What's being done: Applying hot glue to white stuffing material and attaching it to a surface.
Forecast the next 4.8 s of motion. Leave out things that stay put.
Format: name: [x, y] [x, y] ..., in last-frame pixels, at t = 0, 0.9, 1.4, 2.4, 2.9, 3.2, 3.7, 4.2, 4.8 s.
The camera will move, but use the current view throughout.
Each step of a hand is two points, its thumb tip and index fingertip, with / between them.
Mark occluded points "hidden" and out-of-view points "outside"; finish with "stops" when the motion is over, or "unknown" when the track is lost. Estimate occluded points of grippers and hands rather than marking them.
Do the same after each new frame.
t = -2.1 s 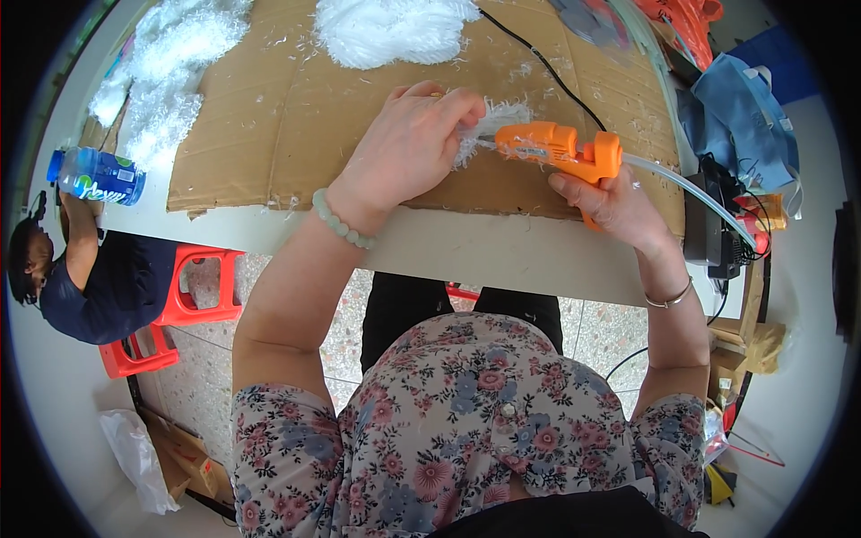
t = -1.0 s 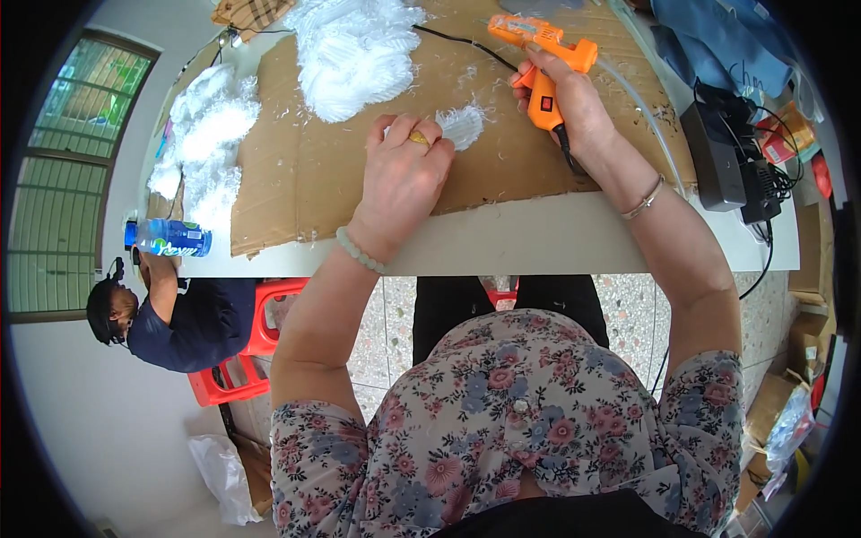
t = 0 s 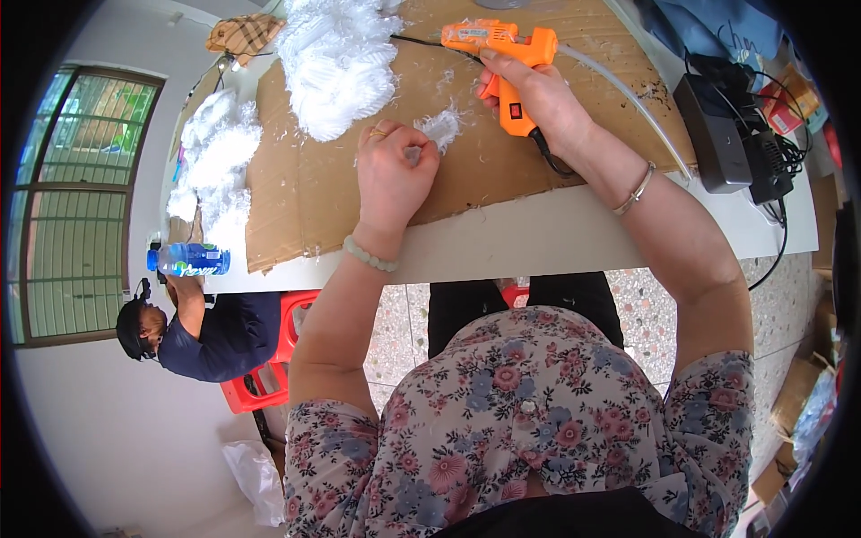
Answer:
orange hot glue gun: [507, 58] [500, 60] [506, 57] [507, 58] [506, 59] [506, 59] [465, 73] [454, 71] [454, 80]
white fluffy fabric piece: [430, 134] [419, 136] [406, 142] [430, 143] [425, 148] [428, 146] [436, 140] [435, 142] [414, 152]
left hand: [425, 146]/[424, 144] [424, 136]/[423, 138] [425, 142]/[444, 122] [429, 135]/[429, 123] [426, 142]/[429, 134] [423, 141]/[425, 134] [430, 145]/[436, 144] [424, 141]/[435, 137] [386, 144]/[390, 135]
right hand: [488, 54]/[484, 74] [479, 61]/[469, 73] [485, 55]/[478, 71] [490, 52]/[482, 74] [488, 54]/[479, 69] [487, 60]/[477, 70] [445, 79]/[438, 86] [434, 81]/[430, 88] [437, 90]/[433, 96]

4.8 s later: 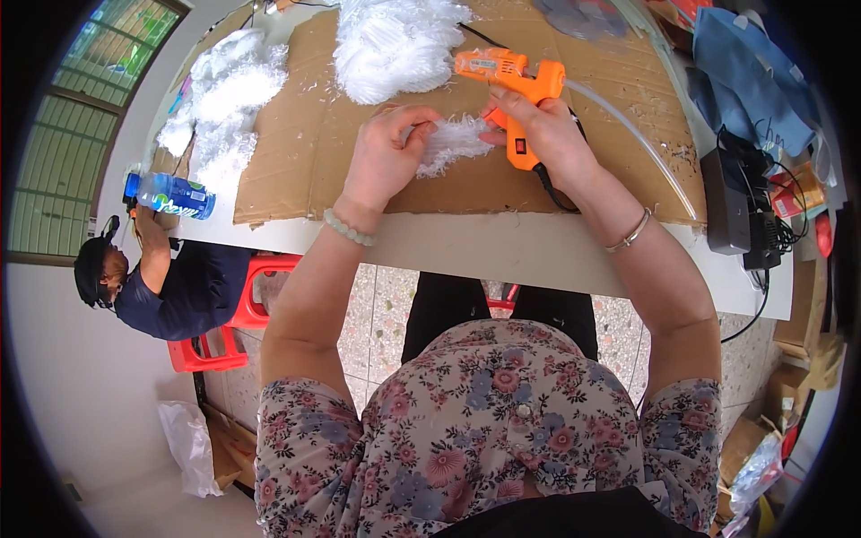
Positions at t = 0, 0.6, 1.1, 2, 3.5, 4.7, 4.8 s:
orange hot glue gun: [517, 86] [543, 74] [524, 84] [523, 89] [543, 92] [560, 83] [556, 83]
white fluffy fabric piece: [451, 141] [442, 139] [438, 139] [448, 144] [171, 139] hidden hidden
left hand: [424, 125]/[432, 118] [403, 127]/[392, 128] [387, 118]/[383, 114] [422, 136]/[404, 128] [172, 149]/[187, 155] [324, 40]/[318, 35] [341, 28]/[328, 18]
right hand: [500, 90]/[489, 94] [532, 74]/[516, 73] [509, 88]/[500, 87] [509, 91]/[500, 90] [534, 92]/[523, 96] [547, 78]/[536, 79] [544, 80]/[533, 81]

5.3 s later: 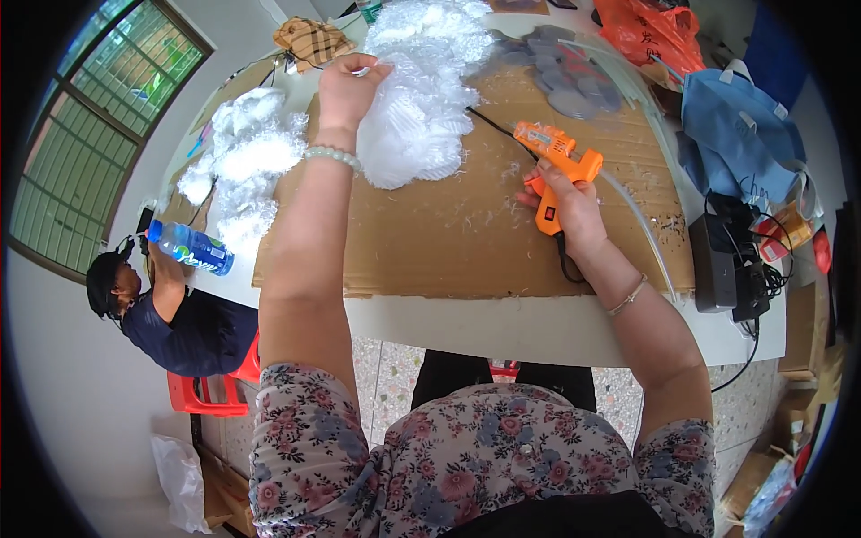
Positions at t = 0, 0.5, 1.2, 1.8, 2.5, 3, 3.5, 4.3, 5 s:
orange hot glue gun: [557, 164] [564, 159] [558, 157] [564, 158] [663, 167] [648, 169] [649, 167] [646, 170] [634, 175]
white fluffy fabric piece: [393, 83] [335, 152] [471, 236] [481, 232] stops
translucent gray mesh piece: hidden hidden hidden hidden hidden hidden [562, 83] [451, 136] [480, 228]
left hand: [384, 69]/[380, 66] [298, 119]/[308, 119] [418, 232]/[409, 222] [383, 180]/[387, 186] [574, 110]/[562, 101] [576, 110]/[561, 104] [579, 116]/[561, 103] [436, 128]/[437, 111] [457, 263]/[478, 244]
right hand: [547, 161]/[536, 165] [553, 159]/[541, 160] [546, 163]/[534, 158] [550, 163]/[541, 160] [652, 157]/[642, 153] [638, 163]/[626, 160] [639, 166]/[626, 162] [637, 168]/[624, 163] [626, 171]/[611, 168]

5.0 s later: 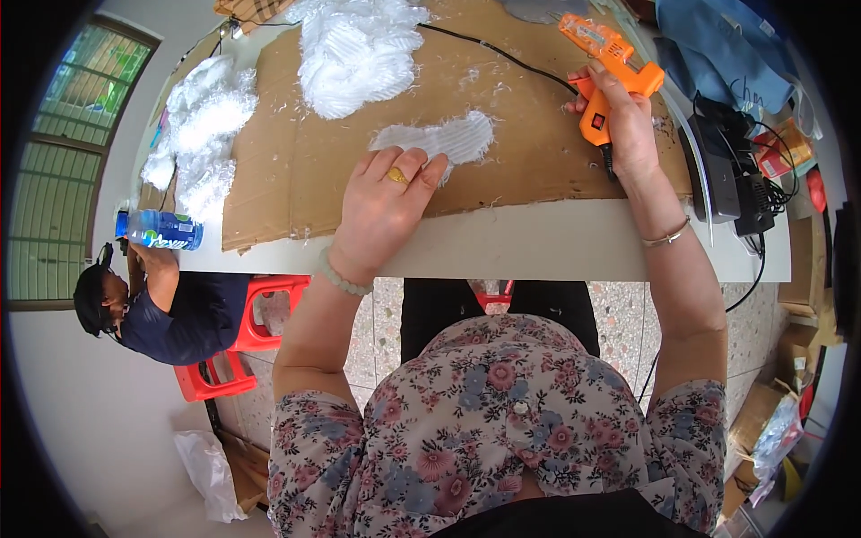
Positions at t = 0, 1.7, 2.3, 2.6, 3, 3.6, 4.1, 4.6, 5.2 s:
orange hot glue gun: [609, 70] [484, 75] [505, 67] [504, 74] [504, 72] [505, 79] [510, 72] [571, 87] [559, 113]
left hand: [418, 181]/[438, 156] [425, 199]/[438, 175] [427, 196]/[435, 175] [424, 196]/[436, 173] [424, 193]/[434, 173] [436, 197]/[435, 180] [457, 188]/[445, 175] [453, 195]/[438, 187] [448, 203]/[437, 195]
right hand: [599, 65]/[581, 65] [475, 82]/[466, 87] [498, 70]/[485, 75] [494, 81]/[484, 86] [496, 77]/[483, 81] [497, 89]/[486, 90] [502, 81]/[491, 83] [569, 113]/[561, 102] [555, 148]/[560, 126]

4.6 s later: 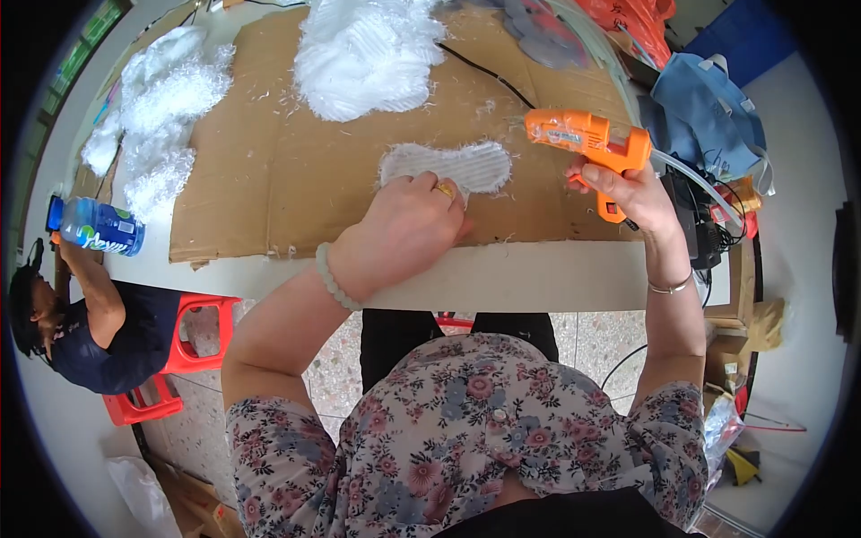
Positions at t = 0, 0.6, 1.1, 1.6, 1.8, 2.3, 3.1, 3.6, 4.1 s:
orange hot glue gun: [592, 145] [569, 163] [563, 163] [544, 160] [533, 159] [509, 153] [482, 145] [471, 152] [475, 148]
left hand: [461, 226]/[445, 216] [458, 234]/[445, 224] [446, 231]/[443, 224] [445, 236]/[439, 225] [438, 237]/[438, 226] [452, 239]/[443, 222] [442, 240]/[440, 232] stops
right hand: [588, 169]/[577, 154] [563, 195]/[565, 173] [558, 191]/[564, 174] [546, 191]/[547, 170] [536, 190]/[538, 168] [514, 183]/[516, 165] [487, 178]/[496, 161] [480, 185]/[487, 165] [481, 180]/[492, 162]

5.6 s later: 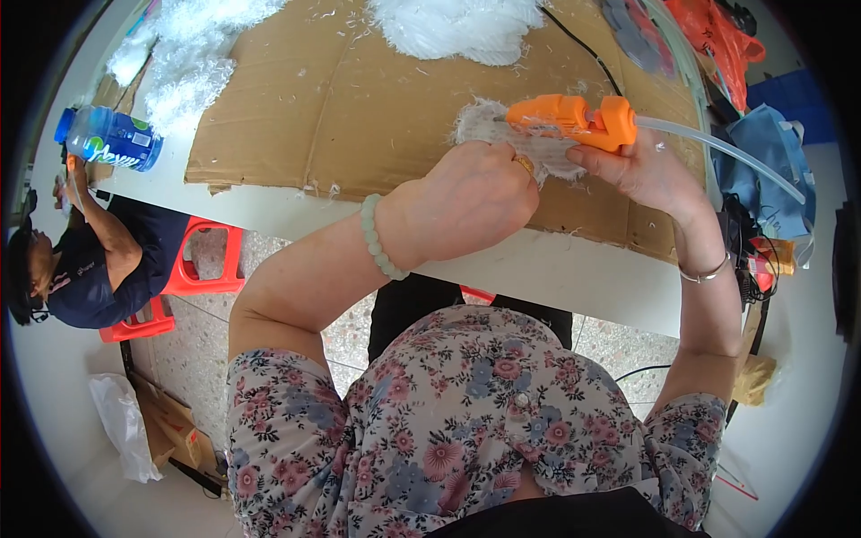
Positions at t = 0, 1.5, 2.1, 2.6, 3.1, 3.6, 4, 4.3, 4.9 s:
orange hot glue gun: [576, 121] [596, 119] [594, 123] [592, 122] [592, 123] [592, 123] [591, 124] [593, 126] [596, 103]
white fluffy fabric piece: [511, 140] [466, 132] [482, 144] [486, 148] [492, 153] [487, 146] [496, 150] [501, 152] [492, 146]
left hand: [505, 204]/[508, 191] [471, 94]/[468, 89] [476, 123]/[475, 116] [511, 115]/[512, 106] [531, 132]/[531, 110] [502, 111]/[503, 83] [503, 167]/[512, 130] [528, 160]/[537, 120] [519, 200]/[532, 164]
right hand: [575, 158]/[579, 144] [590, 116]/[567, 114] [585, 120]/[564, 114] [584, 119]/[562, 114] [584, 121]/[561, 111] [582, 123]/[561, 115] [582, 122]/[561, 115] [581, 123]/[562, 114] [585, 103]/[563, 95]

